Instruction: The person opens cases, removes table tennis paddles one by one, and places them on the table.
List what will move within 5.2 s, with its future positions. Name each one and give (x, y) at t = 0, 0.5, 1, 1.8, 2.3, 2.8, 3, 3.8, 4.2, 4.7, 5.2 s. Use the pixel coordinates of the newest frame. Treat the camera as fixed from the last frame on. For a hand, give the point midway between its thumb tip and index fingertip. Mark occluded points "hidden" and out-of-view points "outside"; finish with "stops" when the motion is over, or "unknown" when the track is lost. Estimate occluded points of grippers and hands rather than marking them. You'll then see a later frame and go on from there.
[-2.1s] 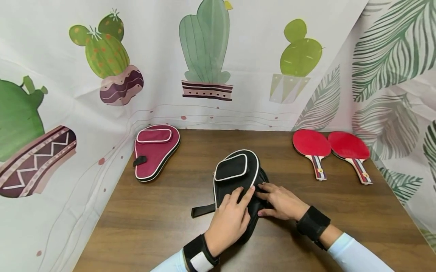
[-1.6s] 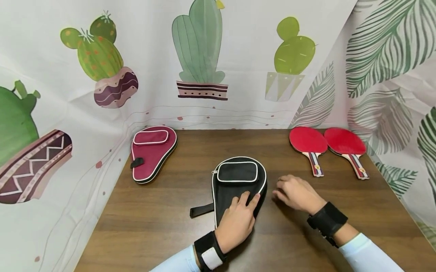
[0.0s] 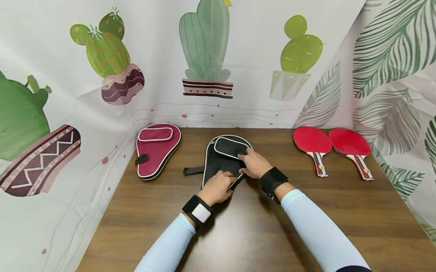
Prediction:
maroon paddle case: (157, 150) (157, 150) (157, 150) (153, 144) (151, 145) (154, 158) (154, 167) (166, 213) (189, 228) (214, 238) (244, 239)
left hand: (232, 186) (229, 186) (173, 162) (158, 164) (155, 166) (164, 179) (170, 187) (181, 212) (177, 211) (198, 228) (224, 229)
right hand: (235, 163) (235, 163) (223, 153) (160, 149) (153, 154) (158, 166) (161, 175) (183, 212) (199, 229) (228, 234) (255, 232)

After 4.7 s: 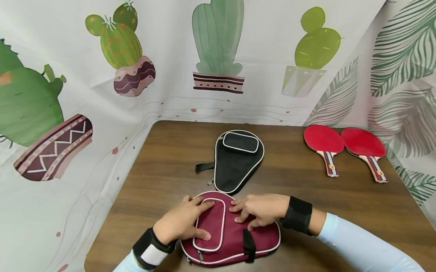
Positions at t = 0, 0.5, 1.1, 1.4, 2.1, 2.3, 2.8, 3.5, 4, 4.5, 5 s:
black paddle case: (237, 159) (237, 159) (237, 159) (237, 159) (237, 157) (234, 156) (215, 151) (178, 145) (170, 143) stops
maroon paddle case: (226, 230) (255, 231) (270, 228) (267, 229) (266, 228) (266, 228) (266, 228) (266, 228) (266, 228) (266, 227) (261, 215)
left hand: (209, 220) (235, 222) (250, 216) (246, 184) (244, 172) (241, 172) (222, 165) (187, 156) (177, 154) (176, 153) (185, 150)
right hand: (239, 227) (266, 225) (279, 222) (262, 226) (260, 234) (260, 234) (260, 234) (260, 234) (260, 234) (260, 234) (255, 220)

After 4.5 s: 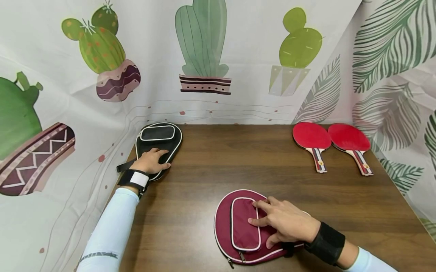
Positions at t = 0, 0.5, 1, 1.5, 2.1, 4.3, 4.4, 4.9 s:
maroon paddle case: (259, 227) (254, 215) (249, 198) (249, 193) (251, 190) (247, 190) stops
left hand: (166, 157) (175, 154) (207, 166) (230, 183) (232, 183) unknown
right hand: (253, 234) (248, 220) (243, 202) (240, 194) (243, 191) (200, 184) (200, 182) (203, 174)

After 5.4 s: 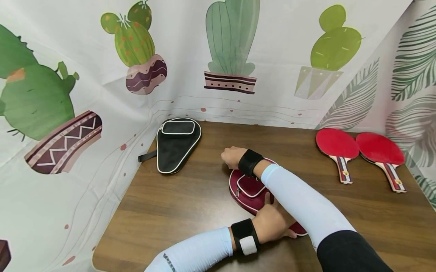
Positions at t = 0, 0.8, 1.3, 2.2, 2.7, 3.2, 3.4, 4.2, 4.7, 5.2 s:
maroon paddle case: (263, 195) (265, 196) (265, 197) (272, 197) stops
left hand: (294, 224) (269, 205) (254, 194) (264, 202) stops
right hand: (227, 165) (228, 164) (227, 166) (227, 180) (228, 174) (232, 170) (234, 167) (241, 161) (245, 159) (249, 158)

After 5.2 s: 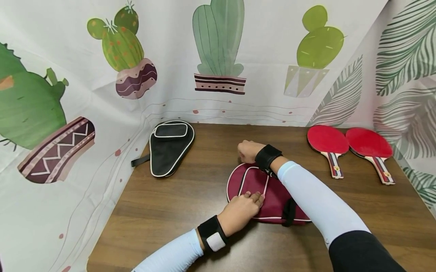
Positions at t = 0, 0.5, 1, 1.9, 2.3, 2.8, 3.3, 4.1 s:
left hand: (256, 200) (256, 200) (259, 205) (264, 216) stops
right hand: (241, 157) (244, 158) (240, 161) (229, 171) (231, 170) (236, 168) (244, 166) (254, 168)

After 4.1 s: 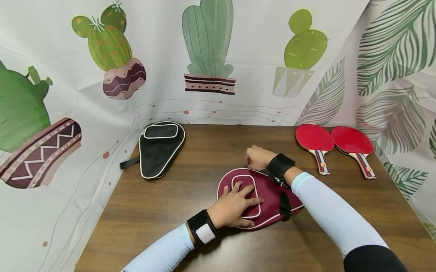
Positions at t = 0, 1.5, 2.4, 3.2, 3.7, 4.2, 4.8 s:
maroon paddle case: (256, 199) (259, 211) stops
left hand: (255, 212) (253, 225) stops
right hand: (246, 167) (235, 178) (243, 177) (249, 176) (253, 175) (256, 174) (262, 171)

